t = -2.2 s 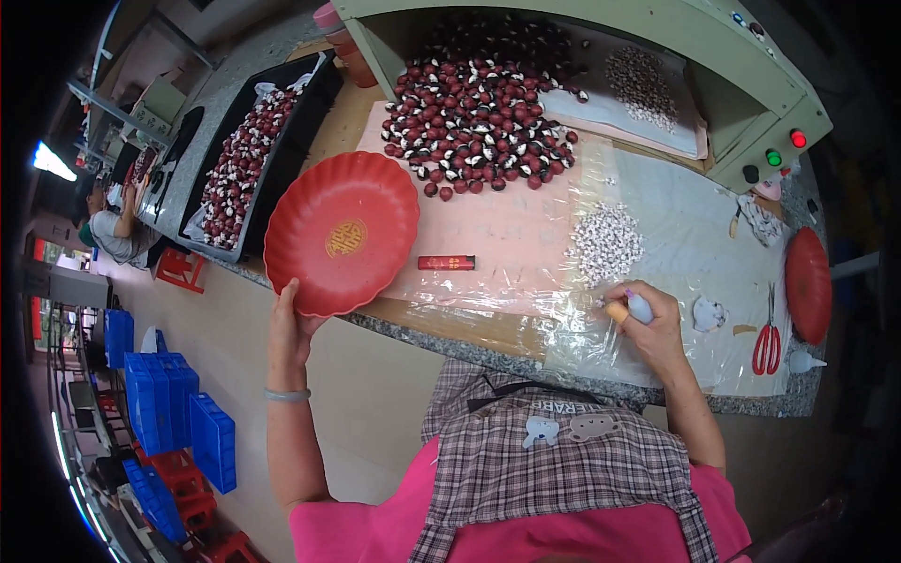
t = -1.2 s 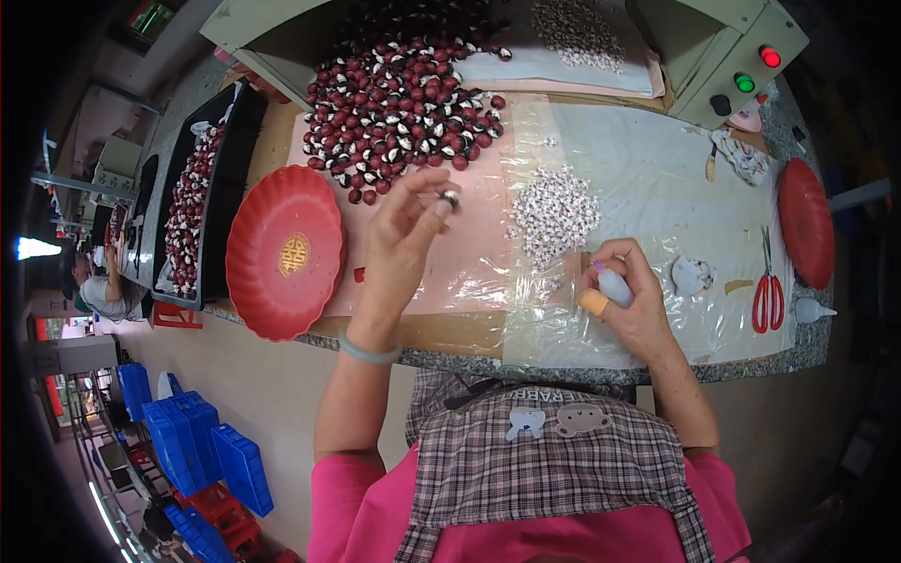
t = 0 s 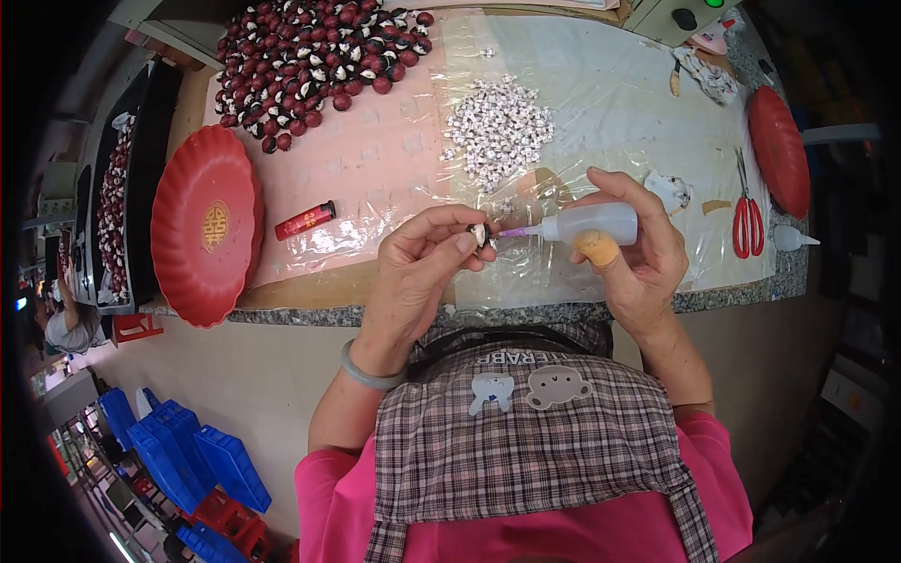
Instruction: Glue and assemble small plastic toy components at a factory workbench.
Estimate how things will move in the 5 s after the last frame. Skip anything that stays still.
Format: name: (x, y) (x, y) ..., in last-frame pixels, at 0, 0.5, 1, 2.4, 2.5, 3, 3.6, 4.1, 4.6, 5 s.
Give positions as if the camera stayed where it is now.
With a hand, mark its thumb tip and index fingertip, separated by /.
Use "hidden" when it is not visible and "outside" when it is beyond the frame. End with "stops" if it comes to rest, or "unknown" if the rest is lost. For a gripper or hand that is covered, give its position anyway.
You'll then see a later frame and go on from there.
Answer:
glue bottle with purple nozzle: (591, 225) (581, 228) (580, 236) (522, 215) (538, 214) (536, 238) (530, 240) (556, 229) (569, 208) (584, 203)
maroon, black and white toy head: (479, 235) (481, 236) (481, 238) (406, 233) (425, 236) (463, 248) (466, 239) hidden hidden hidden
maroon, black and white toy head: hidden hidden hidden hidden hidden hidden hidden hidden (431, 170) (467, 223)
tiny white toy part: hidden hidden hidden hidden (497, 222) (480, 246) (476, 241) hidden hidden hidden
left hand: (468, 237)/(479, 214) (471, 237)/(482, 215) (468, 240)/(482, 217) (398, 240)/(405, 208) (419, 245)/(426, 212) (457, 257)/(464, 229) (466, 249)/(469, 221) (389, 94)/(377, 80) (414, 172)/(434, 151) (457, 230)/(471, 196)
right hand: (577, 237)/(591, 175) (563, 243)/(581, 181) (557, 254)/(579, 192) (506, 226)/(509, 205) (508, 231)/(508, 211) (494, 251)/(493, 239) (487, 250)/(486, 226) (512, 240)/(511, 216) (556, 219)/(553, 189) (569, 216)/(572, 165)

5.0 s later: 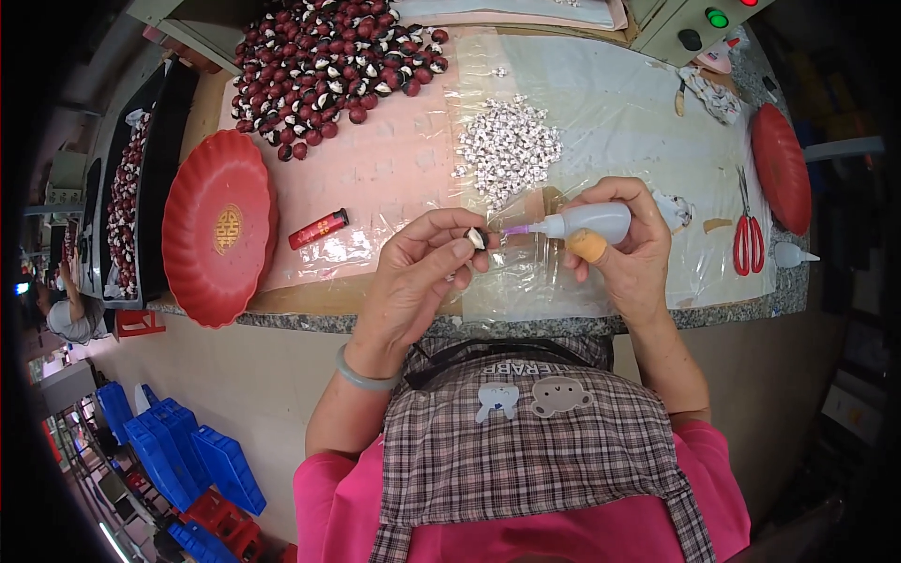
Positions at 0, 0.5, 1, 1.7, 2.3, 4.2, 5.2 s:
glue bottle with purple nozzle: (588, 222) (590, 236) (579, 240) (574, 207) (519, 213) (554, 248) (562, 239)
maroon, black and white toy head: (477, 239) (479, 243) (482, 245) (440, 238) (425, 237) (480, 260) hidden
left hand: (467, 245)/(482, 213) (473, 252)/(487, 224) (477, 254)/(491, 227) (434, 245)/(442, 217) (417, 241)/(427, 222) (475, 265)/(491, 243) (386, 100)/(389, 75)
right hand: (575, 235)/(579, 185) (581, 242)/(591, 180) (563, 251)/(577, 191) (557, 219)/(564, 190) (528, 221)/(501, 199) (510, 262)/(510, 249) (520, 251)/(521, 223)

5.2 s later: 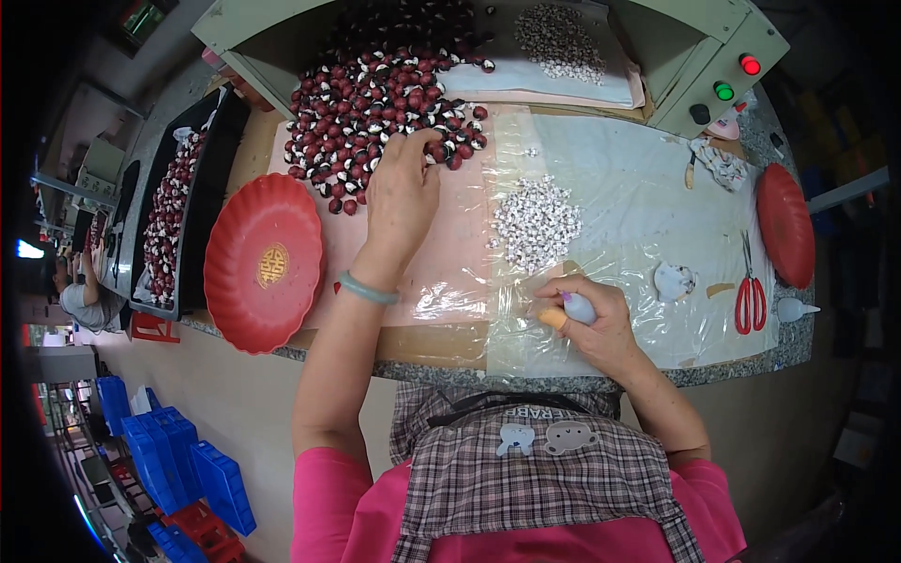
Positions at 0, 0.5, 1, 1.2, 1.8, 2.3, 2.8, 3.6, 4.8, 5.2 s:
glue bottle with purple nozzle: (577, 307) (591, 292) (606, 287) (608, 285) (604, 299) (598, 308) (632, 248) (613, 240) (596, 291) (582, 305)
maroon, black and white toy head: (434, 152) (470, 207) (498, 290) (507, 303) (512, 303) (516, 306) (502, 302) (505, 297) (514, 302) (516, 302)
left hand: (433, 171)/(437, 149) (470, 217)/(472, 196) (502, 298)/(516, 279) (506, 302)/(518, 285) (505, 304)/(520, 288) (508, 306)/(524, 292) (499, 306)/(509, 288) (501, 302)/(512, 284) (511, 312)/(521, 288) (512, 310)/(521, 284)
right hand: (541, 316)/(543, 292) (574, 304)/(580, 271) (593, 293)/(595, 258) (596, 293)/(608, 249) (599, 305)/(611, 250) (582, 318)/(601, 265) (617, 263)/(629, 237) (592, 250)/(592, 236) (560, 307)/(553, 293) (550, 312)/(548, 298)

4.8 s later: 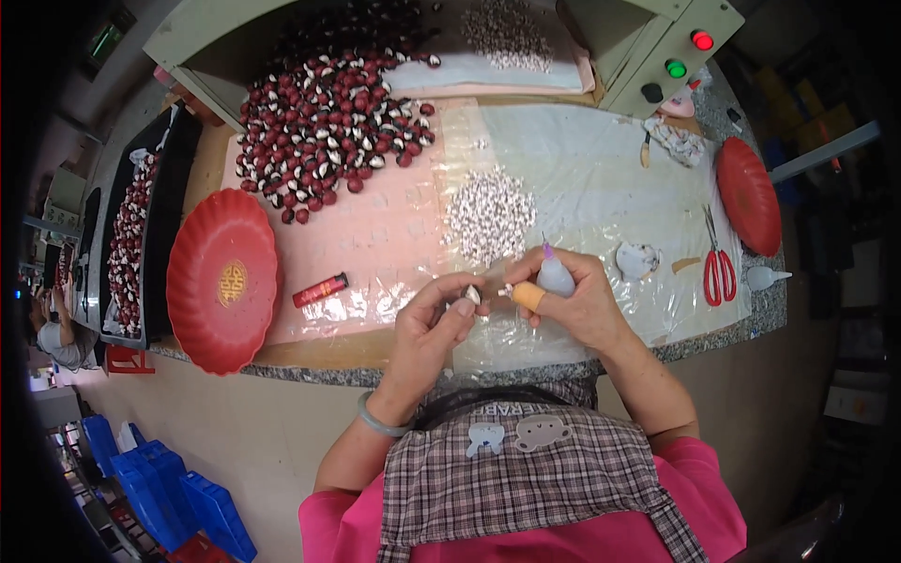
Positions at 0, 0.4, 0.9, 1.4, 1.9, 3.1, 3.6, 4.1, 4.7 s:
glue bottle with purple nozzle: (555, 274) (542, 290) (530, 302) (560, 280) (563, 283) (575, 270) (570, 282) (567, 289) (589, 231)
maroon, black and white toy head: (472, 294) (473, 294) (479, 297) (391, 248) hidden hidden hidden hidden hidden
tiny white toy part: (505, 290) (492, 295) (487, 299) (386, 244) hidden hidden hidden hidden hidden
left hand: (469, 304)/(478, 279) (470, 302)/(477, 275) (481, 309)/(483, 284) (387, 213)/(399, 221) (410, 164)/(392, 153) (468, 288)/(481, 270) (472, 290)/(480, 273) (474, 292)/(482, 276) (454, 291)/(461, 278)
right hand: (519, 294)/(511, 281) (509, 300)/(506, 286) (500, 306)/(499, 293) (523, 291)/(518, 265) (526, 294)/(526, 273) (566, 278)/(573, 225) (563, 286)/(574, 227) (554, 297)/(569, 240) (577, 245)/(581, 216)

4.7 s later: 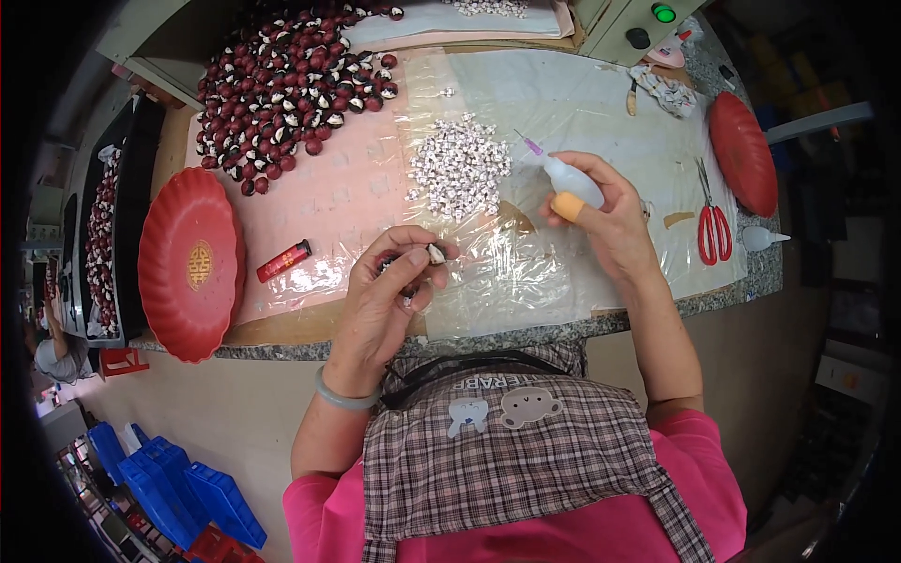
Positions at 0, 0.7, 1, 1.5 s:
glue bottle with purple nozzle: (573, 182) (547, 177) (541, 191) (527, 249)
maroon, black and white toy head: (435, 253) (433, 255) (438, 253) (454, 261)
tiny white toy part: hidden (515, 190) (500, 214) (470, 261)
left hand: (422, 251)/(431, 236) (410, 251)/(427, 238) (424, 256)/(432, 237) (447, 264)/(457, 244)
right hand: (560, 197)/(563, 165) (527, 193)/(519, 173) (523, 199)/(523, 180) (486, 264)/(480, 246)

